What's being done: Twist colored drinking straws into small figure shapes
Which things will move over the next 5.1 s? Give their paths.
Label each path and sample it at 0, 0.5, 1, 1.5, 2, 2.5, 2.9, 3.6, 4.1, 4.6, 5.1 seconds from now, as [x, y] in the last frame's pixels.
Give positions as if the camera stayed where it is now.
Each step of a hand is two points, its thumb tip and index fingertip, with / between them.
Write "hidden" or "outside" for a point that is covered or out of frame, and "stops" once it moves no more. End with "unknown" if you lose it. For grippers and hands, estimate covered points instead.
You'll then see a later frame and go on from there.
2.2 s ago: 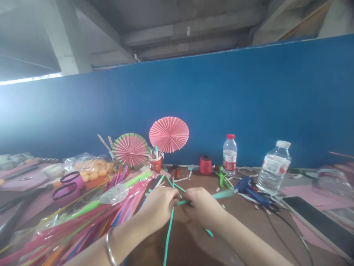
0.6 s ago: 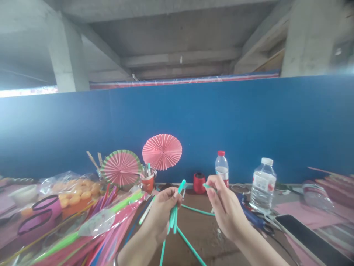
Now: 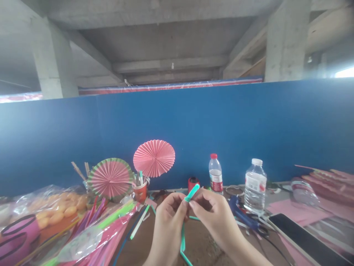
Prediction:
folded teal straw figure: [186, 205] [186, 208] [187, 220] [196, 249] outside outside [191, 230] [183, 219] [182, 217] [188, 218] [193, 220]
long teal straw: hidden hidden hidden [212, 193] [215, 197] [218, 189] [177, 173] [141, 185] [110, 223] [140, 235] [168, 244]
left hand: [188, 198]/[189, 203] [187, 198]/[189, 208] [189, 205]/[187, 211] [198, 246]/[201, 243] outside outside [199, 224]/[195, 227] [191, 205]/[192, 203] [186, 203]/[186, 205] [186, 206]/[188, 208] [190, 212]/[196, 210]
right hand: [194, 202]/[192, 210] [193, 204]/[193, 213] [194, 203]/[192, 211] [200, 231]/[201, 249] [203, 253]/outside [202, 250]/outside [212, 201]/[203, 201] [192, 200]/[192, 208] [190, 203]/[186, 206] [192, 206]/[189, 209] [196, 207]/[193, 211]

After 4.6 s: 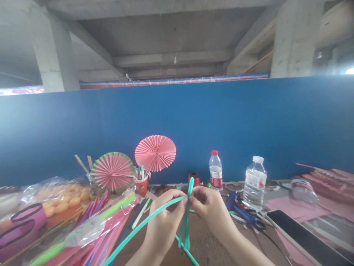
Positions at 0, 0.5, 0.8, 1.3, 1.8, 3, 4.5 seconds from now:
folded teal straw figure: [187, 211] [192, 212] [193, 213] [194, 207] [185, 211] [186, 205] [187, 200]
long teal straw: [141, 225] [167, 234] [160, 232] [188, 232] [205, 233] [253, 222] [236, 198]
left hand: [185, 199]/[188, 201] [189, 205]/[195, 204] [189, 204]/[194, 202] [191, 203]/[197, 198] [188, 205]/[182, 204] [186, 199]/[188, 198] [183, 200]/[187, 205]
right hand: [191, 199]/[188, 203] [195, 201]/[192, 204] [196, 201]/[192, 205] [196, 197]/[196, 200] [186, 202]/[190, 206] [191, 193]/[192, 202] [189, 200]/[192, 203]

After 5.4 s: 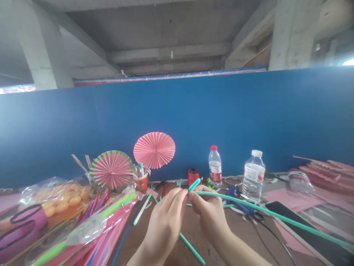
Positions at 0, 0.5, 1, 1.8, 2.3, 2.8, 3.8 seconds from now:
folded teal straw figure: [190, 190] [186, 195] [179, 212] [168, 191] [185, 199] [189, 197] [185, 212]
long teal straw: [265, 211] [254, 219] [243, 212] [203, 198] [177, 238] [189, 237] [214, 234]
left hand: [182, 201]/[188, 191] [182, 195]/[186, 198] [186, 192]/[187, 198] [173, 183]/[171, 186] [190, 193]/[189, 201] [193, 195]/[190, 204] [193, 195]/[189, 195]
right hand: [190, 192]/[194, 202] [187, 196]/[189, 202] [188, 195]/[191, 200] [175, 207]/[178, 211] [193, 192]/[189, 195] [196, 196]/[196, 199] [195, 194]/[194, 197]

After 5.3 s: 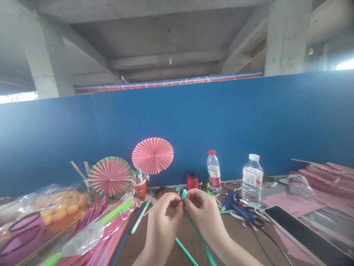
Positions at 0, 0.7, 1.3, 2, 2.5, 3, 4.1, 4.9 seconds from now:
folded teal straw figure: [183, 198] [189, 199] [186, 202] [185, 202] [185, 205] [186, 205] [174, 217] [182, 208]
long teal straw: [202, 239] [207, 247] [218, 245] [222, 248] [213, 242] [212, 241] [224, 235] [176, 187]
left hand: [181, 203]/[183, 203] [187, 203]/[192, 204] [187, 204]/[189, 215] [185, 210]/[186, 221] [186, 209]/[186, 219] [185, 211]/[184, 221] [183, 200]/[183, 209] [182, 206]/[182, 213]
right hand: [186, 200]/[185, 203] [192, 201]/[191, 202] [188, 202]/[189, 203] [190, 206]/[188, 207] [193, 205]/[188, 206] [193, 208]/[189, 209] [193, 198]/[194, 200] [189, 200]/[185, 201]

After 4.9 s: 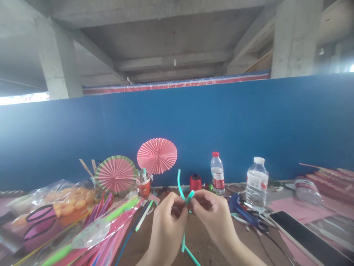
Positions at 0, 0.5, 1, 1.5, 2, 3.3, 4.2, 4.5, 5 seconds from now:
folded teal straw figure: [186, 207] [189, 211] [191, 202] [190, 221] [189, 221] [189, 227] [189, 224] [189, 225] [185, 220]
long teal straw: [180, 186] [188, 193] [194, 189] [201, 185] [204, 184] [203, 188] [199, 188] [198, 188] [192, 185]
left hand: [186, 206]/[186, 212] [189, 205]/[190, 213] [190, 201]/[190, 210] [187, 205]/[190, 209] [179, 208]/[183, 209] [182, 212]/[185, 214] [185, 210]/[189, 211] [185, 210]/[189, 213] [180, 203]/[183, 204]
right hand: [193, 200]/[189, 201] [196, 202]/[193, 204] [195, 203]/[193, 208] [195, 205]/[194, 207] [194, 205]/[194, 210] [196, 212]/[194, 214] [194, 209]/[191, 210] [194, 210]/[192, 211] [192, 205]/[188, 205]

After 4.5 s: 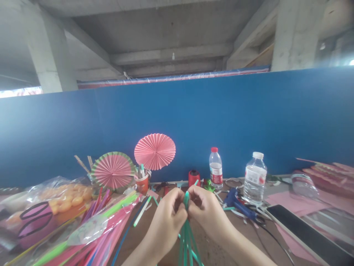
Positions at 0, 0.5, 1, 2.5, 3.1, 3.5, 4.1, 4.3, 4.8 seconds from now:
folded teal straw figure: [186, 220] [183, 216] [184, 212] [185, 213] [185, 212] [186, 214] [183, 194] [183, 193] [186, 196]
long teal straw: [196, 183] [190, 180] [179, 171] [213, 187] [214, 187] [201, 181] hidden hidden hidden
left hand: [182, 206]/[186, 209] [178, 199]/[181, 200] [178, 201]/[182, 205] [182, 198]/[184, 199] [180, 200]/[183, 203] [179, 202]/[183, 202] [181, 198]/[182, 200] [180, 197]/[183, 198] [180, 198]/[185, 203]
right hand: [192, 205]/[190, 207] [190, 200]/[186, 201] [185, 200]/[186, 203] [189, 194]/[188, 198] [188, 197]/[188, 202] [189, 200]/[189, 204] [182, 196]/[186, 200] [185, 193]/[187, 198] [190, 187]/[192, 201]

